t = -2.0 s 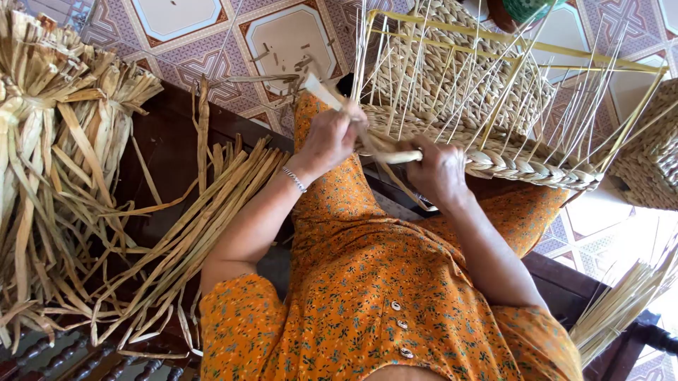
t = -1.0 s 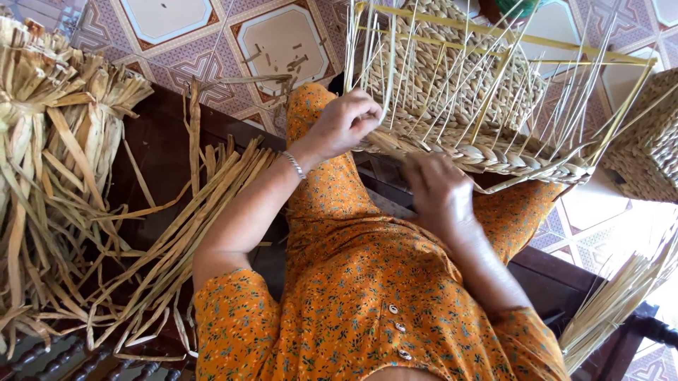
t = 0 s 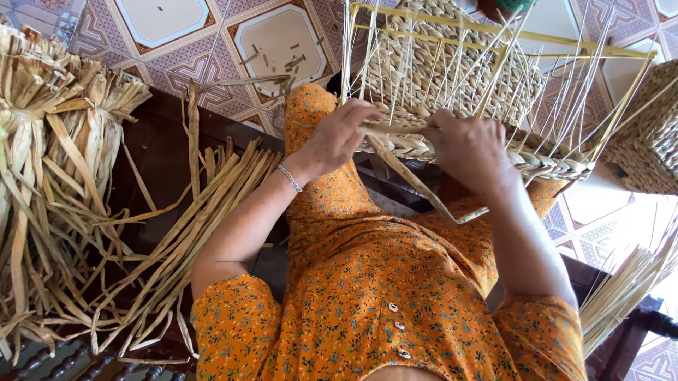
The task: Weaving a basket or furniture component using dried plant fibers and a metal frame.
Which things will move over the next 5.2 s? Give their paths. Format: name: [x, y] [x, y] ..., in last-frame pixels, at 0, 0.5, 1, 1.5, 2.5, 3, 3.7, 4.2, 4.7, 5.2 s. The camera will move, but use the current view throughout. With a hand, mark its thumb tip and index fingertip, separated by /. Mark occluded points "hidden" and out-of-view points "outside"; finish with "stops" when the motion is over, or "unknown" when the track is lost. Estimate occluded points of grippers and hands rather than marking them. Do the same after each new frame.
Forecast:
partly woven basket on yellow metal frame: [469, 97] [468, 96] [469, 93] [472, 96] [470, 95] [469, 93] [467, 96] [470, 95] [446, 101] [429, 101]
dried fiber strand: [415, 180] [402, 169] [410, 145] [389, 134] [405, 175] [410, 170] [439, 175] [413, 154] stops
left hand: [365, 128]/[378, 118] [364, 132]/[362, 135] [374, 100]/[382, 74] [370, 141]/[392, 121] [376, 128]/[376, 128] [386, 124]/[396, 112] [405, 141]/[392, 140] [396, 135]/[393, 127] [369, 125]/[361, 104] [214, 180]/[208, 178]
right hand: [429, 127]/[439, 136] [387, 125]/[407, 130] [422, 145]/[425, 138] [413, 142]/[400, 135] [405, 134]/[422, 142] [406, 169]/[421, 144] [435, 132]/[440, 133] [415, 131]/[440, 141] [427, 137]/[442, 153] [434, 146]/[444, 153]

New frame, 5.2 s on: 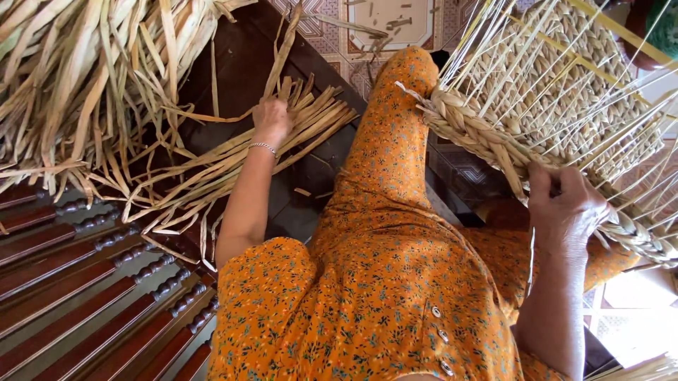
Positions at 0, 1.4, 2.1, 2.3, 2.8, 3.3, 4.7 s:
partly woven basket on yellow metal frame: [561, 132] [621, 137] [621, 143] [627, 142] [637, 145] [622, 138] [624, 142]
dried fiber strand: [514, 180] [547, 208] hidden hidden hidden hidden hidden
dried fiber strand: [260, 132] [616, 184] [606, 214] [596, 229] [636, 254] [581, 226] [649, 278]
left hand: [292, 116]/[286, 111] [513, 144]/[513, 140] [509, 142]/[508, 146] [517, 127]/[541, 115] [515, 153]/[535, 156] [543, 177]/[515, 163] [544, 158]/[548, 162]
right hand: [542, 180]/[547, 191] [631, 205]/[643, 200] [528, 157]/[544, 163] [529, 179]/[556, 173] [602, 183]/[603, 176] [582, 171]/[576, 177] [575, 209]/[589, 213]

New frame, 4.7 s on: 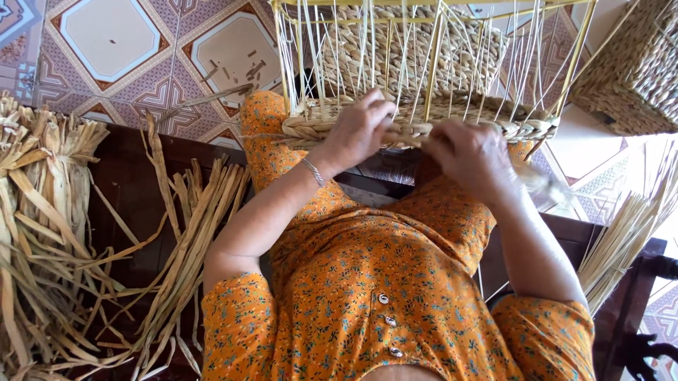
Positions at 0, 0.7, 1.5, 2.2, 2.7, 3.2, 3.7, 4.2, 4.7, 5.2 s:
partly woven basket on yellow metal frame: [422, 72] [423, 70] [420, 71] [421, 73] [417, 74] [413, 75] [421, 76] [412, 78] [399, 74] [382, 86]
dried fiber strand: [509, 164] [479, 161] [502, 160] [452, 139] [460, 158] [444, 149] [440, 148] [441, 145] [444, 143] [465, 151]
left hand: [385, 117]/[389, 118] [400, 128]/[393, 120] [386, 102]/[389, 66] [408, 151]/[404, 131] [398, 126]/[394, 121] [395, 111]/[392, 107] [320, 96]/[319, 92] [292, 126]/[278, 113] [191, 150]/[184, 146] [157, 185]/[152, 186]
right hand: [425, 145]/[437, 141] [428, 120]/[433, 121] [405, 144]/[422, 127] [436, 111]/[441, 115] [421, 122]/[432, 115] [434, 128]/[447, 127] [449, 128]/[466, 135] [451, 129]/[470, 142] [461, 142]/[469, 146] [451, 135]/[457, 135]

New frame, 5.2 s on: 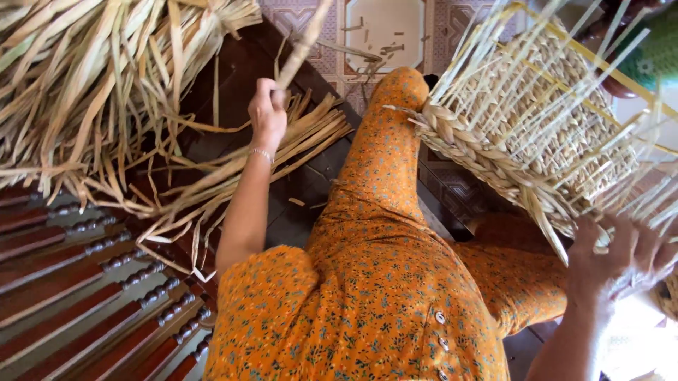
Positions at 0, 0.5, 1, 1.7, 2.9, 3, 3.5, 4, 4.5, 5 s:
partly woven basket on yellow metal frame: [546, 138] [585, 146] [585, 146] [585, 146] [602, 147] [605, 147] [583, 141] [601, 139] [588, 143] [558, 142]
dried fiber strand: [549, 233] [549, 233] [549, 233] [549, 233] [546, 217] hidden hidden hidden hidden hidden
long dried fiber strand: [284, 83] [441, 172] [542, 226] [559, 258] [658, 304] [636, 286] [630, 261] [641, 285] [608, 167] [580, 108]
left hand: [277, 93]/[273, 91] [395, 167]/[396, 162] [551, 237]/[561, 225] [578, 274]/[571, 267] [548, 166]/[549, 160] [542, 170]/[543, 167] [519, 164]/[513, 170] [556, 149]/[591, 135] [549, 174]/[570, 165] [526, 161]/[521, 162]
right hand: [588, 221]/[596, 225] [534, 181]/[528, 158] [584, 232]/[578, 220] [598, 273]/[592, 279] [609, 221]/[621, 215] [578, 197]/[590, 195] [543, 165]/[560, 172] [569, 211]/[587, 200] [674, 168]/[677, 176] [572, 153]/[563, 141]

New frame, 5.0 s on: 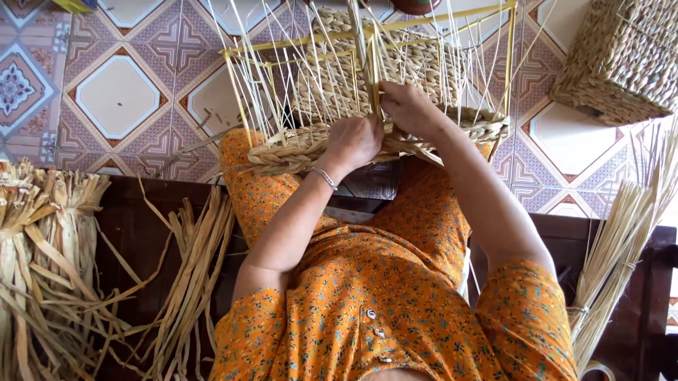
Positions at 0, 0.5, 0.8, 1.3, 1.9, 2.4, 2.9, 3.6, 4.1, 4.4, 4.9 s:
long dried fiber strand: [366, 64] [378, 57] [368, 59] [379, 79] [434, 93] [432, 101] [447, 112] [522, 116] [474, 144] [465, 135] [479, 145]
left hand: [370, 124]/[368, 128] [382, 107]/[368, 87] [377, 110]/[362, 76] [376, 108]/[365, 74] [377, 110]/[366, 74] [378, 107]/[367, 75] [381, 102]/[369, 64] [252, 125]/[256, 129] [263, 110]/[248, 105] [375, 121]/[371, 121] [385, 132]/[381, 131]
right hand: [384, 99]/[373, 95] [418, 102]/[413, 98] [427, 125]/[417, 113] [440, 127]/[442, 136] [491, 120]/[475, 120] [499, 136]/[493, 141] [493, 163]/[489, 163] [522, 105]/[517, 105] [503, 151]/[500, 161] [398, 169]/[407, 152] [402, 153]/[407, 147]

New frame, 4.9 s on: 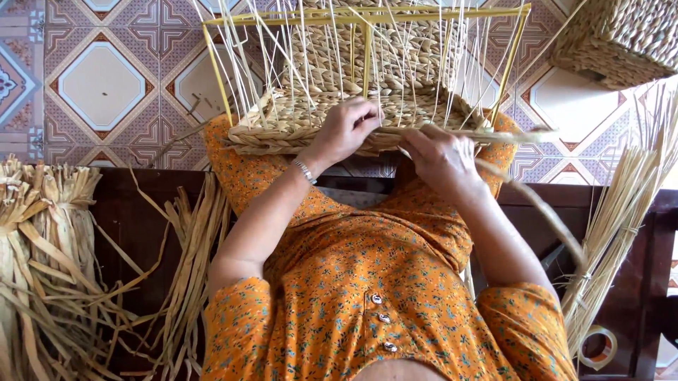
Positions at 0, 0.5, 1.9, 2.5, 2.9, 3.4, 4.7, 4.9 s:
long dried fiber strand: [477, 135] [514, 111] [476, 143] [473, 143] [485, 134] [449, 159] [510, 155] [543, 142]
left hand: [380, 123]/[376, 122] [385, 154]/[375, 144] [387, 108]/[383, 92] [384, 135]/[395, 127] [396, 153]/[405, 126] [393, 133]/[392, 125] [396, 137]/[413, 118] [407, 150]/[415, 133]
right hand: [399, 145]/[403, 138] [395, 133]/[395, 124] [403, 146]/[423, 133] [432, 131]/[410, 115] [421, 125]/[421, 123] [423, 134]/[433, 136] [432, 150]/[434, 145] [422, 134]/[426, 130]

